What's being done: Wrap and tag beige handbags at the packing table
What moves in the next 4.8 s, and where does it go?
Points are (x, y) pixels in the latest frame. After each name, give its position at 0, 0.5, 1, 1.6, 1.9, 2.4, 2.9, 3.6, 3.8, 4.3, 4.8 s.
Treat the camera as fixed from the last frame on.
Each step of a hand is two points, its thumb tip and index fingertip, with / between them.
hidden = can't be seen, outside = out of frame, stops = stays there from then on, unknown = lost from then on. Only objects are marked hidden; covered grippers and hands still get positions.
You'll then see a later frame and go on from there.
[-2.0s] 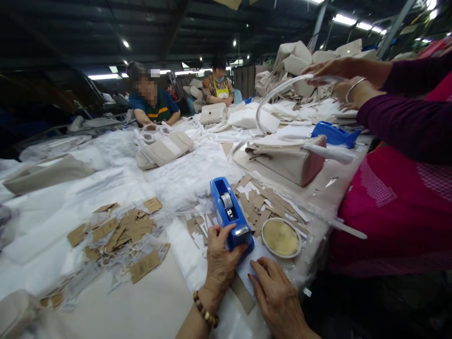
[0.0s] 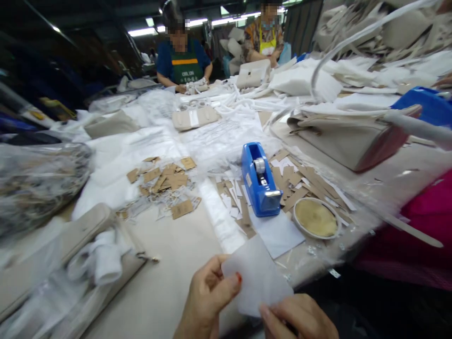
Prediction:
white tissue paper sheet: (256, 277) outside outside outside outside outside outside outside outside outside outside
left hand: (232, 262)/(239, 266) outside outside outside outside outside outside outside outside outside outside

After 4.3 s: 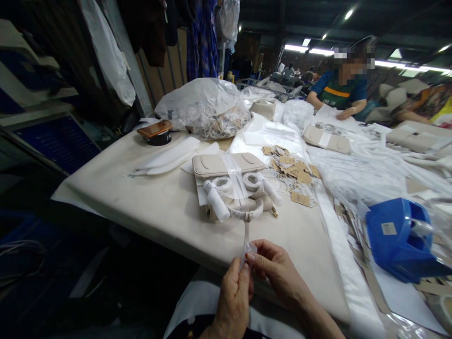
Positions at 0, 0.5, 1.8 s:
left hand: (250, 259)/(253, 278) (250, 257)/(251, 274) (249, 257)/(247, 271)
right hand: (248, 254)/(247, 255) (256, 248)/(252, 247) (250, 248)/(249, 251)

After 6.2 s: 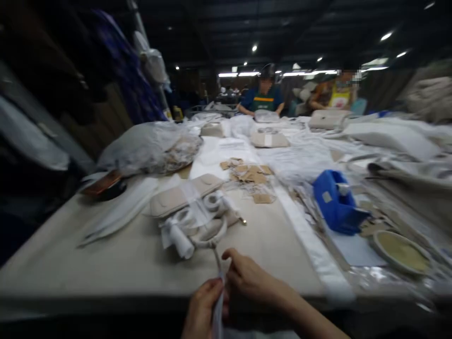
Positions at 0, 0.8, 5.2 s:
beige handbag with wrapped straps: (194, 213) (194, 213) (204, 222)
white tissue paper sheet: (219, 303) (220, 317) hidden
left hand: (218, 282)/(220, 286) (216, 283)/(220, 286) (170, 227)/(169, 225)
right hand: (223, 276)/(215, 266) (220, 277)/(222, 271) (237, 239)/(243, 206)

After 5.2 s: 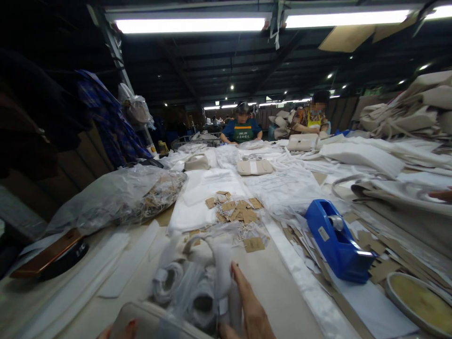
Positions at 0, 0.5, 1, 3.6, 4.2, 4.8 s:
beige handbag with wrapped straps: (180, 306) (195, 326) stops
brown cardboard hang tag: (254, 245) (250, 245) (264, 243) outside outside hidden
right hand: (227, 323)/(232, 264) (254, 251)/(250, 243) (265, 247)/(262, 246) (417, 293)/(366, 275) (398, 297)/(380, 292) (331, 290)/(332, 301)

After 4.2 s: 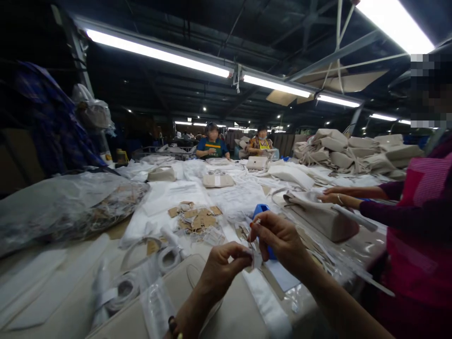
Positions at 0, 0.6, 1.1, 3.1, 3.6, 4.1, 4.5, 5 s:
brown cardboard hang tag: (256, 262) (254, 306) (209, 308) hidden hidden hidden hidden hidden
left hand: (251, 260)/(254, 257) (224, 272)/(232, 254) (212, 256)/(215, 261) (150, 250)/(159, 250) unknown
right hand: (254, 224)/(256, 231) (236, 234)/(238, 242) (210, 252)/(212, 262) (158, 237)/(153, 243) (156, 238)/(150, 242) (161, 232)/(157, 236) (152, 227)/(155, 232) (155, 236)/(151, 240)

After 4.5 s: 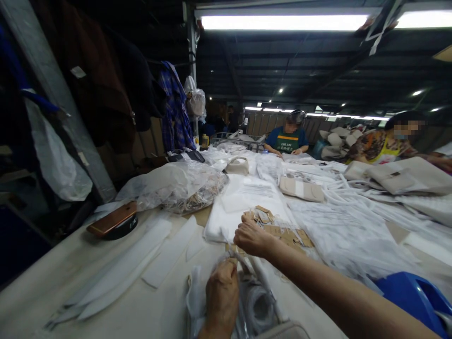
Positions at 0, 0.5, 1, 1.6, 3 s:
brown cardboard hang tag: hidden hidden (244, 293) (237, 284) hidden
left hand: (232, 269)/(243, 273) (238, 274)/(241, 278) (234, 290)/(236, 288) outside/(245, 297) (231, 302)/(240, 283)
right hand: (239, 241)/(240, 247) (248, 265)/(243, 268) (243, 289)/(244, 286) (240, 285)/(244, 284) (245, 287)/(236, 292)

